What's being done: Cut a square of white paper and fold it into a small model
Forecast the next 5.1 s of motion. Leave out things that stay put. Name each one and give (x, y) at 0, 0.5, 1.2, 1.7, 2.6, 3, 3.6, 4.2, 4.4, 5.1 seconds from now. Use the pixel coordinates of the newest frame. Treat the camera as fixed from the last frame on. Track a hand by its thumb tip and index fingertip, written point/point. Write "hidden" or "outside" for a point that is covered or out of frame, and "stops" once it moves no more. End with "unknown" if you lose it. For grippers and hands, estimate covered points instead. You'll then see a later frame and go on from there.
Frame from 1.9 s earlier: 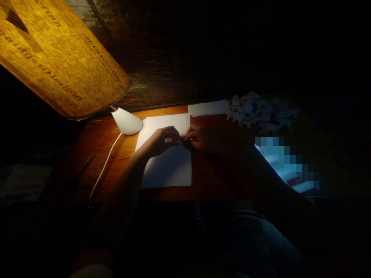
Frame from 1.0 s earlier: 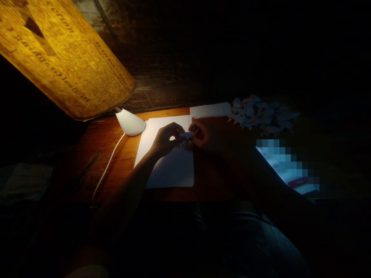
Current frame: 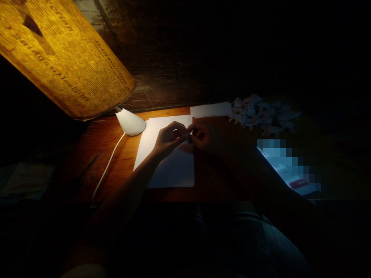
small folded white paper: (190, 136) (184, 132) (184, 131) (184, 133) (184, 137) (184, 135) (185, 132) (185, 132) (186, 132) (188, 126)
left hand: (191, 138)/(185, 135) (185, 133)/(180, 124) (189, 134)/(183, 131) (189, 131)/(180, 136) (188, 132)/(181, 137) (189, 132)/(183, 135) (183, 132)/(181, 136) (187, 128)/(181, 137) (189, 130)/(180, 138) (192, 135)/(185, 141)
right hand: (188, 138)/(187, 135) (189, 128)/(183, 128) (191, 127)/(189, 132) (186, 132)/(187, 133) (186, 134)/(190, 136) (184, 131)/(190, 135) (186, 128)/(190, 132) (184, 131)/(190, 132) (182, 134)/(191, 138) (185, 126)/(194, 133)

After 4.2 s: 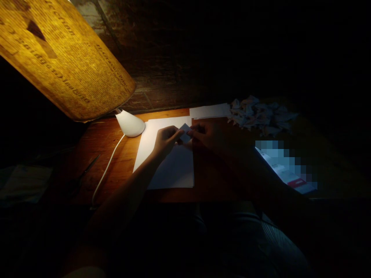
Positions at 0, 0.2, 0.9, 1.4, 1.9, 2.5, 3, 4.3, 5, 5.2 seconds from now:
small folded white paper: (185, 134) (185, 133) (187, 127) (187, 127) (187, 128) (188, 126) (186, 127) (186, 136) (188, 136) (188, 133)
left hand: (187, 130)/(181, 138) (188, 131)/(180, 139) (192, 136)/(184, 142) (190, 135)/(184, 141) (190, 136)/(184, 140) (185, 129)/(180, 137) (189, 132)/(180, 140) (190, 136)/(181, 138) (184, 138)/(184, 139) (184, 133)/(184, 135)
right hand: (184, 132)/(189, 133) (182, 135)/(191, 139) (185, 127)/(194, 134) (182, 132)/(193, 135) (184, 134)/(191, 134) (182, 134)/(191, 131) (183, 134)/(191, 129) (187, 142)/(187, 139) (187, 139)/(187, 138) (185, 132)/(189, 136)

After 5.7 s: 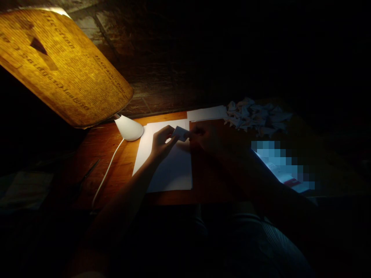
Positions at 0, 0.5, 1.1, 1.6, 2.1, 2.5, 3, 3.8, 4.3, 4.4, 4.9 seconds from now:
small folded white paper: (181, 134) (179, 137) (178, 137) (178, 139) (178, 138) (179, 137) (181, 137) (181, 140) stops
left hand: (182, 135)/(177, 139) (180, 131)/(173, 137) (181, 132)/(177, 138) (183, 134)/(178, 141) (184, 134)/(181, 140) (185, 134)/(180, 140) (188, 140)/(182, 142) (187, 142)/(180, 145) (188, 143)/(183, 145) (187, 143)/(183, 144) (184, 136)/(179, 141)
right hand: (181, 132)/(190, 137) (178, 143)/(187, 144) (183, 143)/(184, 145) (186, 144)/(185, 141) (183, 143)/(183, 141) (183, 133)/(186, 133) (184, 134)/(187, 134) (183, 137)/(183, 134) (180, 134)/(183, 138) (180, 135)/(184, 138) (180, 139)/(183, 141)

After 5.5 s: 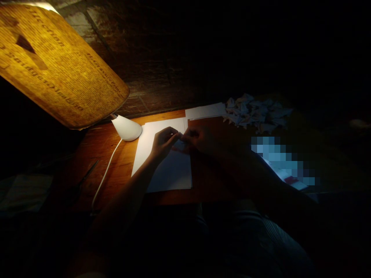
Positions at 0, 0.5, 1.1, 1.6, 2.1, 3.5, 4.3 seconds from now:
small folded white paper: (180, 141) (177, 134) stops
right hand: (176, 137)/(185, 141) (179, 135)/(184, 130) (184, 134)/(183, 131) (182, 138)/(184, 134) (183, 136)/(185, 137) (182, 137)/(185, 138) (182, 140)/(183, 141)

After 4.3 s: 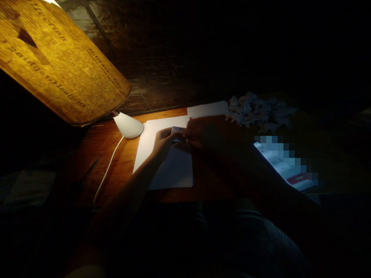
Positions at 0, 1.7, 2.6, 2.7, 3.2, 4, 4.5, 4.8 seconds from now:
left hand: (182, 134)/(181, 138) (186, 133)/(184, 130) (184, 131)/(181, 134) (182, 130)/(180, 133) (182, 130)/(179, 133) (183, 132)/(178, 138) (185, 134)/(176, 141) (193, 139)/(185, 143)
right hand: (183, 138)/(185, 139) (181, 130)/(188, 134) (183, 132)/(187, 134) (182, 132)/(187, 132) (182, 132)/(185, 132) (184, 132)/(186, 135) (181, 131)/(183, 134) (181, 138)/(186, 138)

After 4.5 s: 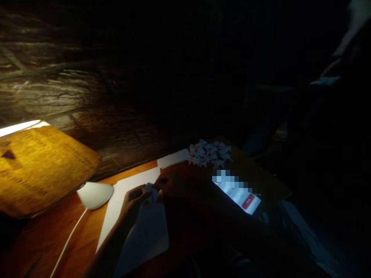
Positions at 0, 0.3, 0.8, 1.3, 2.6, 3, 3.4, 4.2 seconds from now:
left hand: (155, 189)/(148, 197) (162, 193)/(157, 197) (159, 188)/(154, 194) (154, 189)/(154, 188) (159, 191)/(151, 187) (158, 190)/(150, 188) (159, 191)/(154, 186) (159, 190)/(154, 190)
right hand: (152, 186)/(155, 188) (152, 193)/(157, 191) (152, 188)/(160, 189) (154, 184)/(159, 188) (152, 188)/(158, 187) (151, 186)/(157, 186) (152, 181)/(159, 184) (152, 182)/(158, 186)

